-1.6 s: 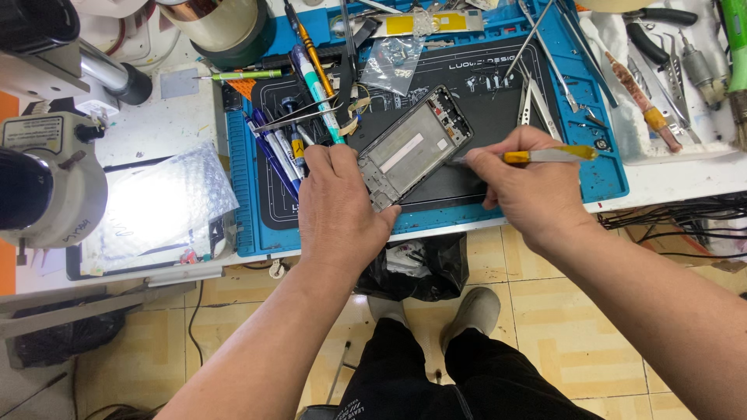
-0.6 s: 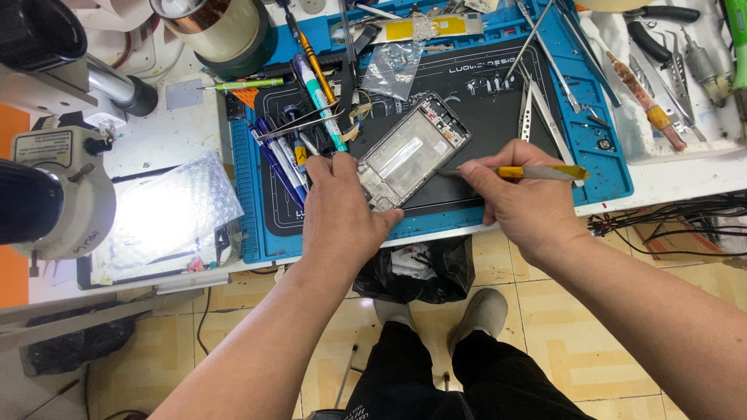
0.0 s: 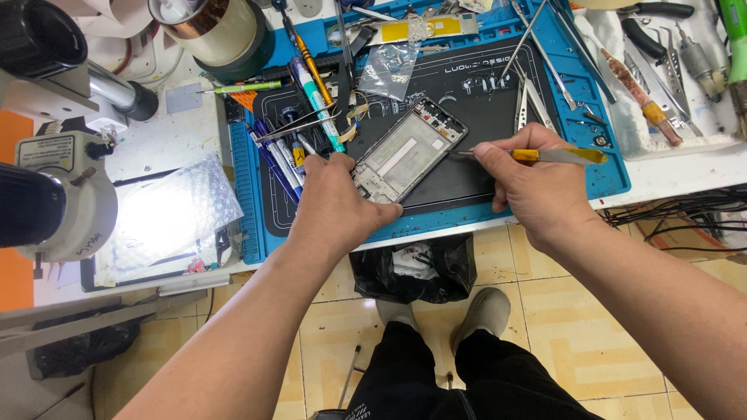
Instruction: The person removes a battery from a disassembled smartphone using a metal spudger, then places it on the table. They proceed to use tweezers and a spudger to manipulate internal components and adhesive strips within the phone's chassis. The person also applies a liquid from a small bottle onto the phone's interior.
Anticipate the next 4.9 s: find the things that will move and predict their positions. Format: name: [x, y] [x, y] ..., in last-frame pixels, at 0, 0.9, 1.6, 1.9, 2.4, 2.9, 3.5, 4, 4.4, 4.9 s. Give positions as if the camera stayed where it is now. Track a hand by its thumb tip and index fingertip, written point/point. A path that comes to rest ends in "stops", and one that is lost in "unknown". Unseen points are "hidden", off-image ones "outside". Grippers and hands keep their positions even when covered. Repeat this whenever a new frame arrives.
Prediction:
disassembled smartphone chassis: [406, 155] [413, 147] [412, 148] [414, 146] [412, 149] [411, 148] [411, 144] [412, 143] [418, 145] [422, 132]
metal spudger with yellow tape: [532, 155] [547, 131] [548, 122] [554, 115] [542, 122] [534, 132] [531, 120] [547, 109] [555, 101] [566, 105]
left hand: [397, 214]/[347, 169] [404, 205]/[351, 166] [405, 205]/[352, 168] [405, 205]/[352, 168] [403, 206]/[350, 169] [402, 205]/[349, 168] [403, 203]/[350, 166] [403, 204]/[351, 166] [413, 202]/[358, 168] [411, 191]/[355, 151]
right hand: [481, 150]/[495, 155] [488, 132]/[508, 137] [488, 125]/[507, 134] [494, 116]/[514, 123] [483, 129]/[504, 137] [472, 135]/[494, 145] [470, 127]/[493, 135] [491, 118]/[507, 126] [500, 108]/[522, 117] [501, 104]/[520, 112]

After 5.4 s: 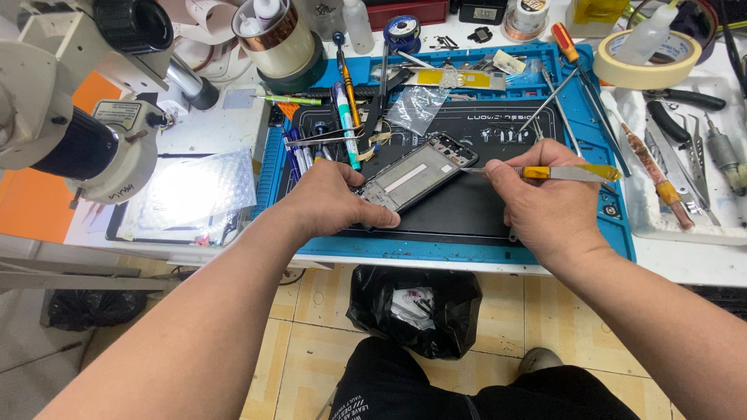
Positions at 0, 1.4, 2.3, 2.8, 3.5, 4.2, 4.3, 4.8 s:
disassembled smartphone chassis: [413, 175] [427, 189] [431, 199] outside outside outside outside outside
metal spudger with yellow tape: [542, 173] [669, 148] [713, 162] hidden hidden hidden hidden hidden
left hand: [392, 225]/[350, 185] [394, 235]/[373, 172] [432, 254]/[391, 194] outside outside outside outside outside
right hand: [487, 165]/[506, 175] [640, 173]/[679, 168] [583, 209]/[577, 198] outside outside outside outside outside

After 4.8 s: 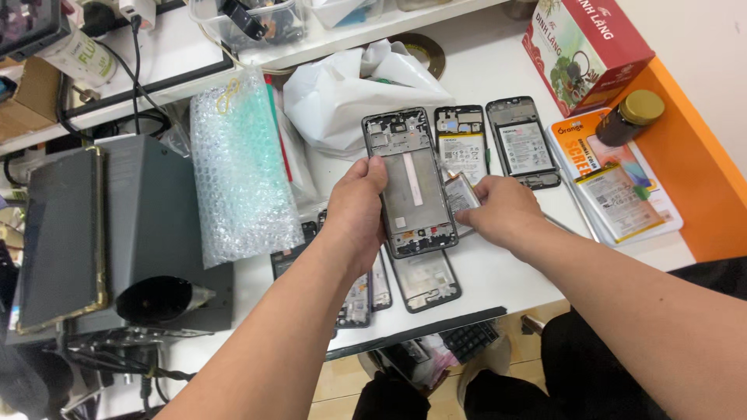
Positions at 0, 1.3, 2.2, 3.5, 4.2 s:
disassembled smartphone chassis: [409, 182] [463, 174] [469, 178] [483, 174] [482, 170]
white Samsung phone battery: [460, 197] [473, 178] [471, 184] [484, 180] [482, 175]
left hand: [378, 162]/[397, 161] [437, 153]/[448, 156] [459, 158]/[457, 160] [478, 172]/[471, 181] [478, 184]/[472, 193]
right hand: [459, 219]/[474, 207] [483, 180]/[495, 175] [478, 170]/[473, 179] [488, 159]/[477, 166] [490, 197]/[480, 174]

